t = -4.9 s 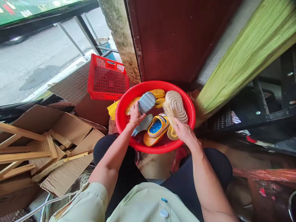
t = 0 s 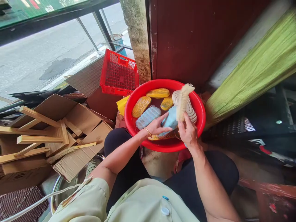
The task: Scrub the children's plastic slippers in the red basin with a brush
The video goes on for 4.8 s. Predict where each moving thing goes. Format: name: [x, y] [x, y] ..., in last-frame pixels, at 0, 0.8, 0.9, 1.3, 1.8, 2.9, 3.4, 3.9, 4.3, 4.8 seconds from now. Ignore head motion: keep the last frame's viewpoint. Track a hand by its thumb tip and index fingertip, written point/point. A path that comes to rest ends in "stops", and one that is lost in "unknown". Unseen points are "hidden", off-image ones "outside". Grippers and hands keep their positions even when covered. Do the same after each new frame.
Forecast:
scrub brush with blue handle: [182, 105] [171, 116] [172, 115] [170, 110] [172, 110] [160, 125] [164, 126] [178, 115] [175, 117] [175, 120]
light blue child's clog: [170, 120] [181, 131] stops
yellow slipper with teal insole: [142, 106] [147, 100] [149, 95] [157, 112] [159, 118] [159, 110] [156, 113] [153, 115] stops
yellow slipper with green cartoon: [167, 103] [167, 103] [167, 103] [167, 103] [167, 103] [167, 103] [167, 103] [170, 98] [170, 98] [166, 98]
left hand: [170, 128]/[169, 113] [148, 109]/[141, 99] [150, 106]/[142, 94] [156, 112]/[156, 104] [154, 116]/[158, 115] [153, 108]/[155, 109] unknown
right hand: [180, 122]/[182, 111] [176, 129]/[174, 120] [176, 128]/[174, 119] [174, 124]/[172, 115] [172, 122]/[170, 114] [161, 128]/[157, 121] [170, 136]/[165, 128] [180, 125]/[178, 117] [177, 129]/[175, 120] [178, 130]/[175, 121]

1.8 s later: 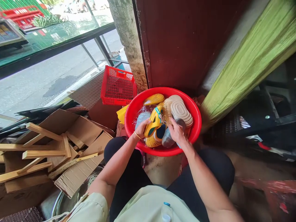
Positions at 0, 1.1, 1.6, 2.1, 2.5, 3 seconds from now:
scrub brush with blue handle: [168, 115] [159, 130] [163, 130] [174, 119] [172, 121] [173, 124]
yellow slipper with teal insole: [154, 121] [152, 114] [150, 117] [148, 119] stops
left hand: [151, 121]/[156, 120] [151, 114]/[153, 115] unknown
right hand: [169, 125]/[167, 119] [159, 132]/[156, 126] [169, 140]/[164, 133] [177, 128]/[174, 120] [175, 132]/[172, 124] [176, 133]/[173, 124]

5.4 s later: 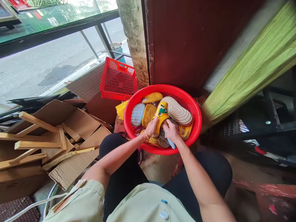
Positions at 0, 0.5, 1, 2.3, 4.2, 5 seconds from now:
scrub brush with blue handle: [167, 133] [161, 132] [170, 135] [182, 125] [160, 133] [183, 124]
light blue child's clog: [164, 140] [164, 140] [164, 140] [168, 125] [152, 112] [148, 110]
yellow slipper with green cartoon: [161, 115] [163, 115] [164, 116] [152, 108] stops
right hand: [164, 126]/[161, 124] [162, 138]/[158, 132] [166, 129]/[164, 123] [183, 132]/[181, 124] [163, 139]/[158, 132] [185, 132]/[183, 125]

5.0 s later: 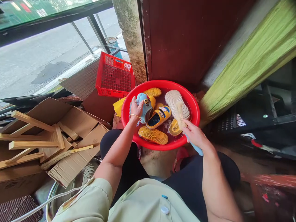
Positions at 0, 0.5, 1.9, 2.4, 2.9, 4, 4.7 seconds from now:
scrub brush with blue handle: [181, 120] [182, 113] [170, 127] [162, 125] [161, 124] [166, 125] [174, 117]
light blue child's clog: [145, 107] [134, 111] stops
yellow slipper with white-edged sole: [175, 128] [178, 130] [163, 111] [160, 110] [157, 109] [155, 104] [155, 105]
left hand: [143, 101]/[137, 96] [182, 135]/[179, 123] [159, 118]/[162, 117] unknown
right hand: [182, 128]/[180, 120] [183, 124]/[182, 115] [166, 121]/[165, 117] [162, 128]/[160, 125] [161, 129]/[159, 124] [171, 133]/[167, 127] [176, 125]/[174, 118]

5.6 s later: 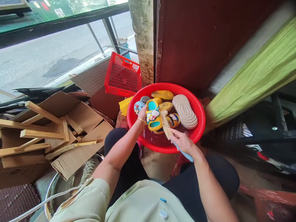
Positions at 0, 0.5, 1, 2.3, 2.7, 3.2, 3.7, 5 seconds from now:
scrub brush with blue handle: [167, 126] [171, 116] [170, 118] [170, 116] [185, 113] [174, 130] [167, 132] [184, 123]
yellow slipper with teal insole: [153, 113] [160, 119] [152, 107] hidden [166, 114] [171, 117] [164, 114] [159, 121]
left hand: [149, 104]/[150, 105] [157, 106]/[157, 108] [147, 104]/[149, 102] unknown
right hand: [170, 137]/[166, 130] [171, 127]/[170, 119] [171, 130]/[170, 122] [170, 128]/[170, 121] [182, 123]/[183, 117] [172, 125]/[170, 125] [174, 141]/[169, 135] [185, 131]/[184, 125]

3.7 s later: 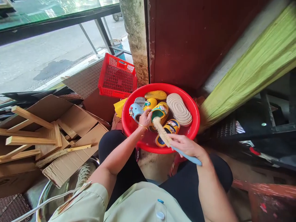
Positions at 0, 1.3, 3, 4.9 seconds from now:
scrub brush with blue handle: [162, 133] [180, 123] [165, 116] [159, 122]
yellow slipper with teal insole: [159, 115] [154, 122] [153, 135] [153, 135]
left hand: [152, 114]/[153, 110] [158, 123]/[158, 116] [154, 103]/[157, 103] unknown
right hand: [169, 141]/[164, 135] [181, 130]/[180, 124] [167, 128]/[165, 120] [165, 134]/[160, 128]

